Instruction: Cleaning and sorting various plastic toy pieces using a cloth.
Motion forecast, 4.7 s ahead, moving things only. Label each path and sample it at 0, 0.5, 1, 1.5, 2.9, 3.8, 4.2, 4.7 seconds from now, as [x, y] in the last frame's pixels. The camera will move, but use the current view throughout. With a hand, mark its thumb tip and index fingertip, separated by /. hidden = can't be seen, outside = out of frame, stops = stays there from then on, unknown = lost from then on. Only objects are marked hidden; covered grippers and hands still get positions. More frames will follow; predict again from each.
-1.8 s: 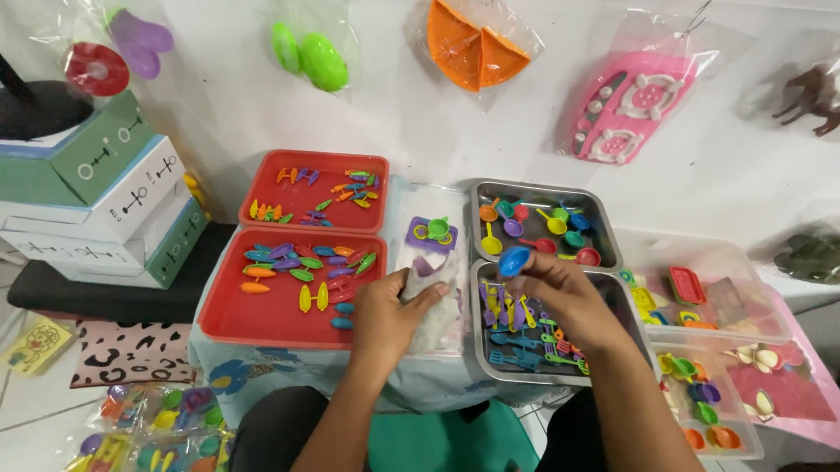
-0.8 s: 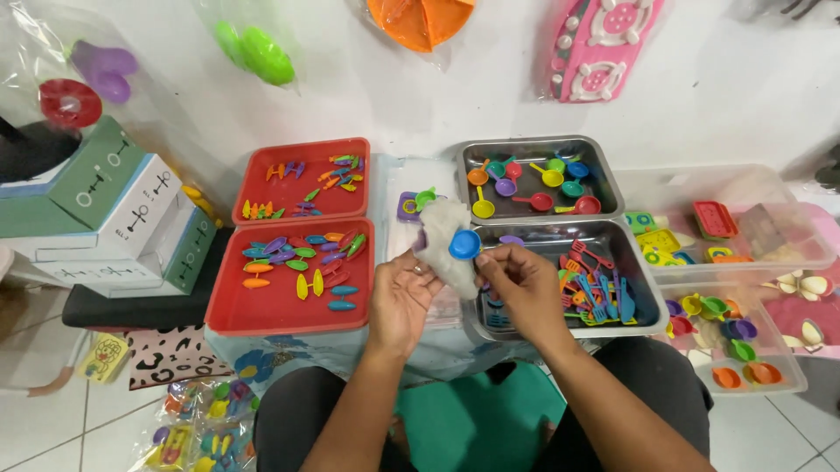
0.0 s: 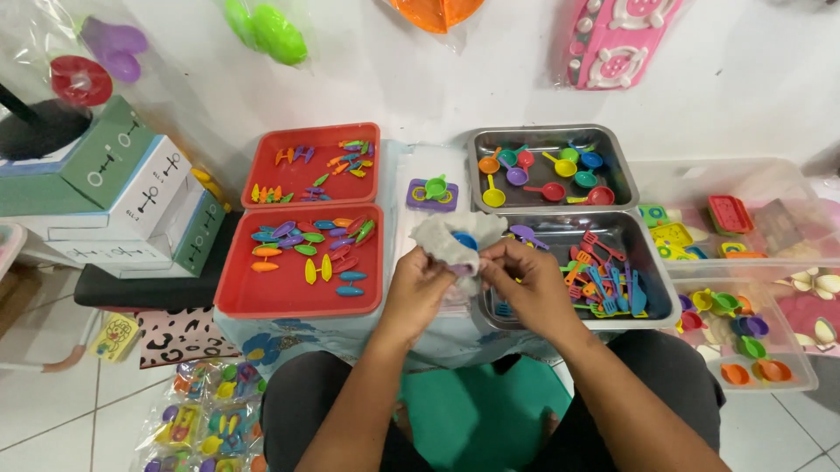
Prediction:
grey cleaning cloth: [453, 240] [470, 262] [446, 238] [448, 244] [473, 264] [454, 244] [457, 242] [465, 247]
blue toy pan: [465, 243] [473, 274] [457, 249] [458, 236] hidden [466, 236] [469, 224] [488, 244]
left hand: [451, 267]/[456, 261] [459, 286]/[458, 290] [438, 269]/[436, 280] [465, 252]/[475, 270] [455, 275]/[463, 266] [455, 238]/[464, 269] [476, 240]/[473, 259] [475, 262]/[461, 293]
right hand: [480, 266]/[475, 265] [499, 288]/[500, 292] [493, 268]/[476, 264] [476, 271]/[464, 268] [502, 275]/[495, 274] [472, 265]/[466, 267] [481, 255]/[477, 270] [490, 251]/[481, 233]

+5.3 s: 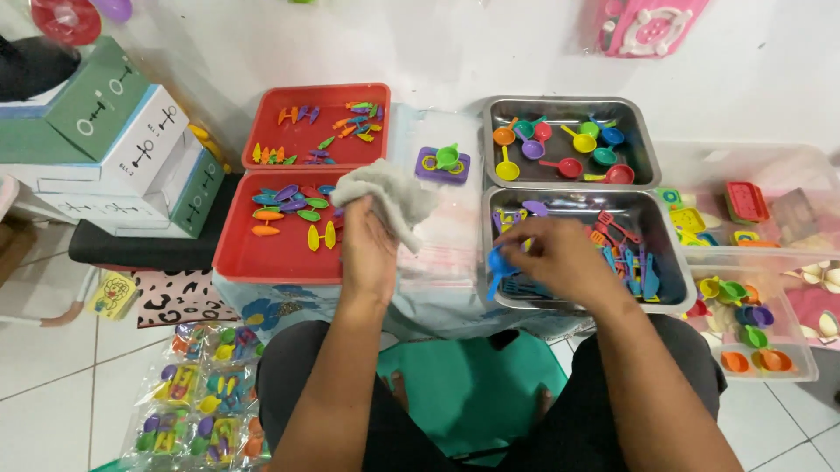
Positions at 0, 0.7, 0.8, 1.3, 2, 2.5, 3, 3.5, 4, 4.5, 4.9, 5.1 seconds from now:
grey cleaning cloth: [387, 197] [390, 207] [405, 207] [428, 214] [443, 213] [470, 239] [487, 238] [494, 248] [502, 263] [501, 264] [493, 254] [487, 257]
blue toy pan: [500, 265] [445, 183] stops
blue toy cutlery set: [522, 286] [522, 286] [522, 286] [522, 286] [561, 222] [508, 250] [522, 253] [531, 271] [539, 275] [533, 263] [530, 280] [507, 284]
left hand: [367, 196]/[381, 176] [400, 190]/[381, 187] [405, 190]/[393, 190] [417, 200]/[420, 203] [427, 209]/[429, 227] [492, 245]/[477, 259] [485, 239]/[485, 266] [487, 260]/[490, 258] [492, 258]/[494, 263] [491, 257]/[493, 260] [490, 254]/[490, 259] [492, 240]/[488, 254]
right hand: [514, 254]/[504, 240] [602, 187]/[575, 170] [623, 198]/[587, 185] [540, 272]/[546, 269] [586, 215]/[586, 199] [513, 239]/[516, 219] [523, 236]/[523, 224] [516, 242]/[518, 226] [520, 244]/[520, 230] [525, 238]/[524, 217] [512, 253]/[500, 240] [509, 259]/[498, 234]

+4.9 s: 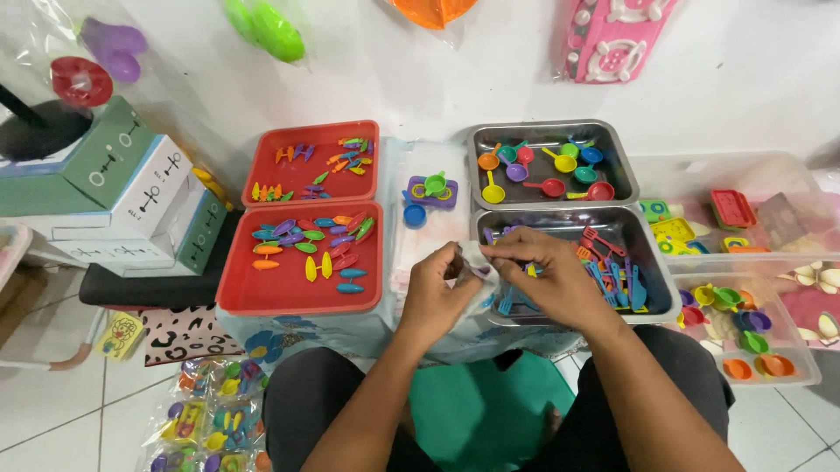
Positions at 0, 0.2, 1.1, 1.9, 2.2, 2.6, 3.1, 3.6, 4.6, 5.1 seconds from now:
grey cleaning cloth: [476, 269] [471, 272] [466, 261] [475, 265] [473, 253] [462, 259] [476, 276] [446, 248] [482, 278] [491, 279]
blue toy cutlery set: [505, 291] [485, 296] [486, 242] [499, 243] [494, 250] [490, 243] [490, 232] [491, 231] [495, 243] [518, 236]
left hand: [474, 269]/[475, 274] [473, 256]/[472, 269] [467, 248]/[472, 255] [477, 260]/[472, 263] [472, 262]/[473, 265] [461, 245]/[470, 254] [473, 256]/[470, 247] [435, 236]/[451, 241] [485, 262]/[489, 273] [487, 262]/[494, 258]
right hand: [493, 267]/[481, 255] [492, 273]/[479, 250] [487, 253]/[497, 238] [498, 260]/[507, 262] [506, 259]/[501, 259] [506, 252]/[502, 250] [511, 240]/[506, 234] [505, 260]/[508, 262] [499, 248]/[494, 238] [525, 217]/[526, 210]

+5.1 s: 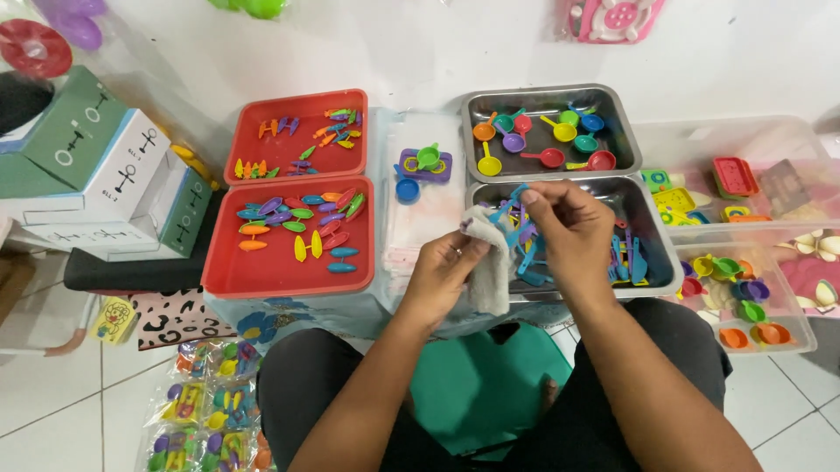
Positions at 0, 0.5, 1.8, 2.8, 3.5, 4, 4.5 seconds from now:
grey cleaning cloth: [488, 262] [483, 273] [444, 240] [523, 213] [499, 224] [508, 188] [475, 212]
blue toy cutlery set: [516, 216] [501, 218] [425, 191] stops
orange toy carrot pair: [243, 169] [243, 169] [243, 169] [243, 169] [301, 147] [366, 122] hidden
left hand: [484, 245]/[491, 240] [496, 255]/[494, 243] [471, 264]/[447, 234] [228, 176]/[240, 169] [284, 155]/[292, 142] [357, 130]/[359, 105] [464, 210]/[463, 187]
right hand: [523, 197]/[525, 190] [507, 209]/[509, 199] [462, 263]/[459, 242] [539, 194]/[534, 182] [504, 211]/[496, 202] [513, 187]/[508, 177] [483, 220]/[482, 199]

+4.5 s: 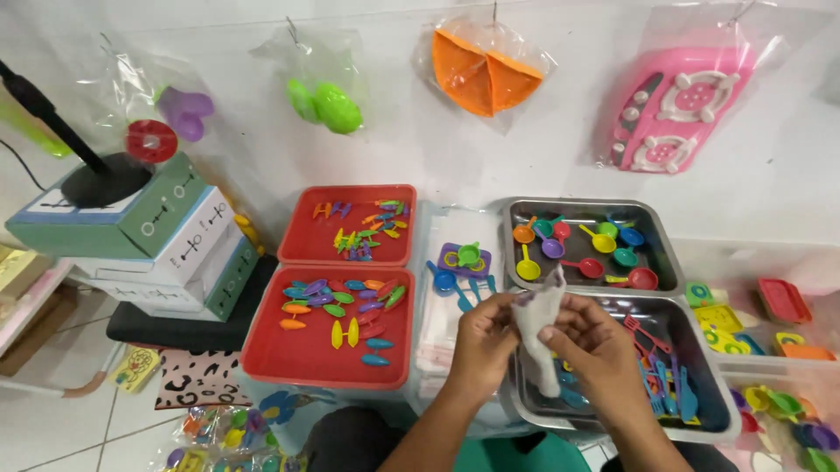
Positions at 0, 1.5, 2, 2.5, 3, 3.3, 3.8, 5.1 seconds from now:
grey cleaning cloth: [538, 328] [510, 322] [520, 319] [521, 314] [515, 316] [518, 309] [514, 309] [517, 326]
left hand: [528, 326]/[529, 303] [495, 317]/[498, 300] [500, 324]/[502, 301] [501, 322]/[499, 307] [496, 326]/[499, 306] [489, 313]/[487, 299] [495, 325]/[496, 304] [502, 332]/[499, 323]
right hand: [546, 338]/[546, 316] [512, 319]/[504, 310] [516, 326]/[530, 322] [525, 312]/[514, 298] [522, 319]/[520, 317] [530, 306]/[517, 298] [532, 330]/[516, 304] [522, 319]/[512, 308]

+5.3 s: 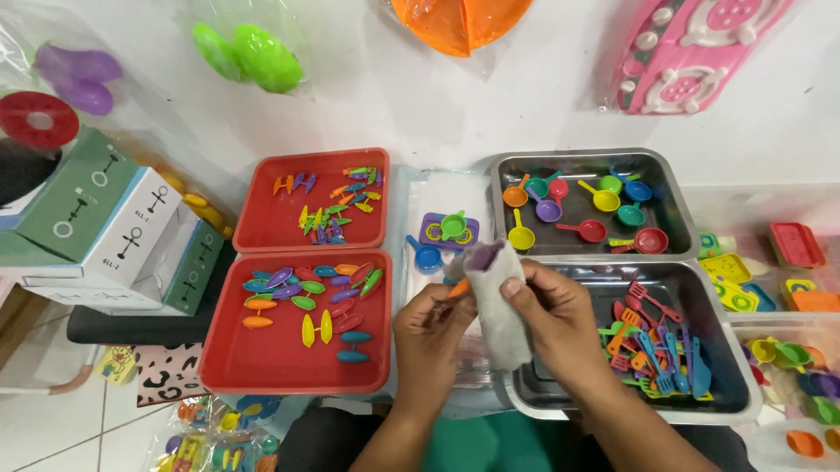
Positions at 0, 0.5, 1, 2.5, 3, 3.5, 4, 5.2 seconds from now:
grey cleaning cloth: [497, 302] [482, 283] [502, 285] [510, 293] [564, 263] [556, 251] [538, 265] [499, 287]
yellow toy corn pair: [316, 329] [316, 329] [316, 329] [316, 329] [316, 329] [316, 329] [316, 329] [478, 284]
left hand: [474, 304]/[475, 297] [476, 308]/[475, 290] [475, 301]/[475, 296] [494, 314]/[488, 297] [459, 286]/[454, 276] [432, 317]/[436, 282] [338, 332]/[322, 305] [506, 294]/[495, 278]
right hand: [512, 286]/[495, 277] [470, 334]/[468, 288] [555, 287]/[511, 263] [512, 294]/[508, 277] [666, 209]/[567, 210] [574, 242]/[559, 238] [545, 250]/[537, 248] [510, 305]/[505, 276]

